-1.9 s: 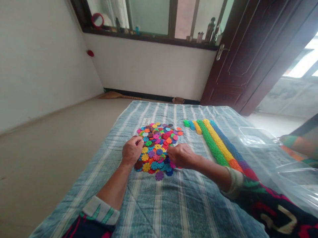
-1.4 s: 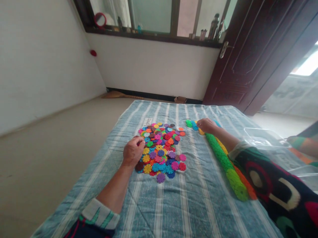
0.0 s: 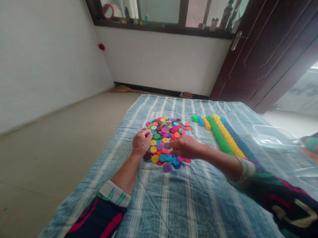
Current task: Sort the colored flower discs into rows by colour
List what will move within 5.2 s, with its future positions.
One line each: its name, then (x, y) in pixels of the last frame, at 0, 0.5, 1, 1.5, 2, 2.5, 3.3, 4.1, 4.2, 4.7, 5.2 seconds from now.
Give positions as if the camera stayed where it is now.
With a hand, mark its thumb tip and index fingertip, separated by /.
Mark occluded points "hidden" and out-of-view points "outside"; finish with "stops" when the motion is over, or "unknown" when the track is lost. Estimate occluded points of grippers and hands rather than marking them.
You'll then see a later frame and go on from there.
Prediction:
light blue flower disc: (162, 158) (161, 157) (197, 124) (202, 123) (201, 123) (202, 124) hidden hidden hidden hidden hidden
light blue flower disc: (175, 161) (175, 161) (175, 161) (175, 161) (175, 161) (174, 160) (195, 126) (201, 122) stops
right hand: (173, 151)/(170, 150) (167, 160)/(166, 162) (198, 122)/(198, 125) (202, 122)/(201, 122) (201, 125)/(198, 123) (178, 163)/(177, 161) (195, 127)/(195, 128) (202, 125)/(201, 123) (202, 126)/(200, 124) (192, 135)/(191, 134) (186, 160)/(182, 157)

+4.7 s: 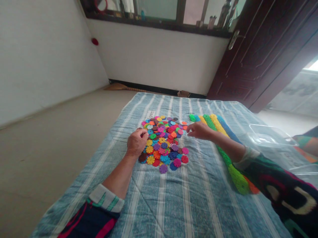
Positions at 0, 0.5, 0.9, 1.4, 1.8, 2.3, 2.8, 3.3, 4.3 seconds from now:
light blue flower disc: hidden (180, 157) (179, 159) (185, 135) (199, 123) stops
right hand: (189, 135)/(188, 134) (183, 160)/(178, 158) (183, 160)/(181, 162) (187, 135)/(187, 135) (200, 122)/(200, 122) (200, 124)/(197, 123) (199, 125)/(196, 124) (167, 162)/(166, 160) (167, 160)/(168, 162)

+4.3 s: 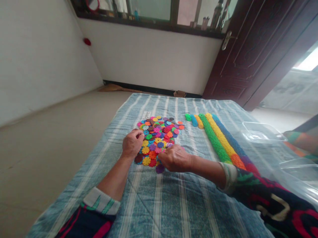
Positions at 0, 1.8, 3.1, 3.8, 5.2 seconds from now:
light blue flower disc: (159, 159) (195, 124) (196, 126) stops
left hand: (142, 134)/(145, 134) (142, 134)/(145, 135) (141, 136)/(142, 138) (144, 146)/(144, 145) (145, 140)/(145, 140)
right hand: (163, 161)/(165, 162) (195, 124)/(192, 122) (183, 177)/(181, 182) stops

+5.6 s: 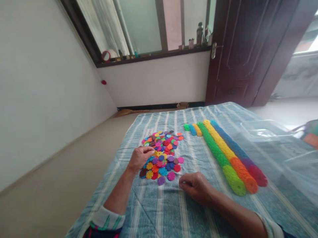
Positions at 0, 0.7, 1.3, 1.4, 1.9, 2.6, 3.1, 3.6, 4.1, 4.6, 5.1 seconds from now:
yellow flower disc: (155, 153) (200, 132) (200, 132) (200, 132) (200, 134) (201, 135) (201, 135) (201, 135) hidden hidden hidden
yellow flower disc: hidden hidden hidden hidden hidden (141, 160) (140, 161) (155, 147) (199, 133) stops
left hand: (154, 151)/(155, 152) (196, 132)/(198, 133) (196, 132)/(197, 133) (197, 134)/(196, 133) (198, 136)/(197, 137) (139, 159)/(139, 160) (141, 163)/(140, 161) (154, 147)/(153, 147) (195, 135)/(197, 134) (197, 133)/(199, 133) (199, 135)/(198, 134)
right hand: (182, 185)/(180, 190) (183, 166)/(186, 174) (183, 165)/(185, 172) (183, 165)/(185, 172) (184, 167)/(187, 176) (188, 168)/(191, 177) (188, 170)/(192, 179) (188, 167)/(190, 175) (188, 163)/(189, 170) stops

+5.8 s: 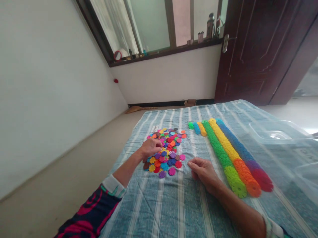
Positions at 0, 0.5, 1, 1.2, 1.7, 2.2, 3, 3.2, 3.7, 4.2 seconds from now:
yellow flower disc: (153, 160) (153, 160) (152, 159) (152, 159) (161, 149) (202, 133) stops
left hand: (161, 151)/(162, 152) (154, 164)/(153, 162) (152, 162)/(151, 159) (152, 161)/(150, 159) (160, 150)/(159, 149) (198, 134)/(200, 134) (195, 132)/(197, 133) (181, 138)/(181, 140) (151, 168)/(150, 169) (153, 172)/(151, 170)

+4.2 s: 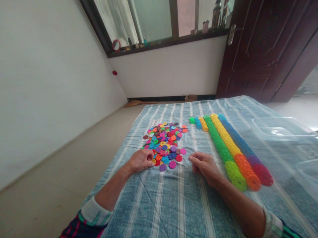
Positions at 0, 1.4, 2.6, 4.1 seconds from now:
yellow flower disc: (152, 161) (205, 127) stops
left hand: (153, 164)/(151, 162) (202, 128)/(203, 127) (172, 133)/(172, 135) (188, 132)/(189, 132)

